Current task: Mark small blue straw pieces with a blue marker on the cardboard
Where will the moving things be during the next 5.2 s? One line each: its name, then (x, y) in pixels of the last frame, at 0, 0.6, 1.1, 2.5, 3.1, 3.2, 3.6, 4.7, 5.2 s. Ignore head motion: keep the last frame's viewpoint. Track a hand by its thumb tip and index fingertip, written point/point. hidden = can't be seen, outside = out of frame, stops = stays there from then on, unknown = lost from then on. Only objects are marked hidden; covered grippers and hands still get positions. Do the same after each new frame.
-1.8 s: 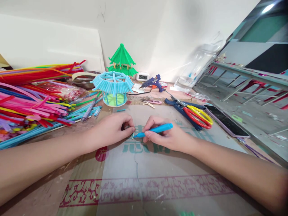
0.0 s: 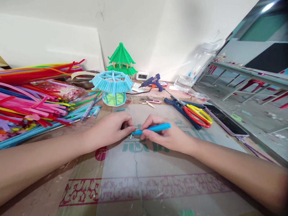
blue marker pen: (152, 129) (152, 133) (152, 133) (154, 125) (154, 128) (154, 128) (153, 127) (153, 122) (153, 125)
left hand: (135, 128)/(129, 130) (135, 128)/(129, 130) (135, 128)/(129, 130) (132, 141)/(133, 129) (137, 138)/(134, 129) stops
right hand: (142, 134)/(144, 133) (142, 136)/(144, 136) (142, 137)/(144, 136) (144, 127)/(147, 128) (143, 131)/(147, 132) (144, 130)/(147, 131) (143, 130)/(146, 130) (143, 124)/(146, 125) (144, 126)/(146, 128)

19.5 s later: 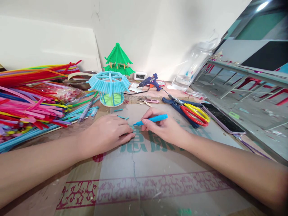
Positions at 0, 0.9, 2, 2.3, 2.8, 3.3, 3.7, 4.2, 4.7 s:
blue marker pen: (150, 121) (151, 122) (150, 122) (153, 119) (153, 121) (165, 106) (182, 94) (177, 98) (176, 99)
left hand: (134, 135)/(130, 134) (135, 135)/(127, 135) (133, 134)/(127, 133) (134, 135)/(133, 134) (135, 137)/(132, 134) (127, 121)/(128, 121) (133, 111)/(138, 109) (149, 105)/(149, 107) (152, 105)/(153, 105)
right hand: (142, 121)/(144, 123) (141, 124)/(145, 126) (141, 123)/(143, 123) (145, 120)/(148, 122) (144, 120)/(148, 123) (157, 101)/(159, 106) (176, 88)/(175, 94) (172, 91)/(171, 96) (171, 92)/(169, 98)

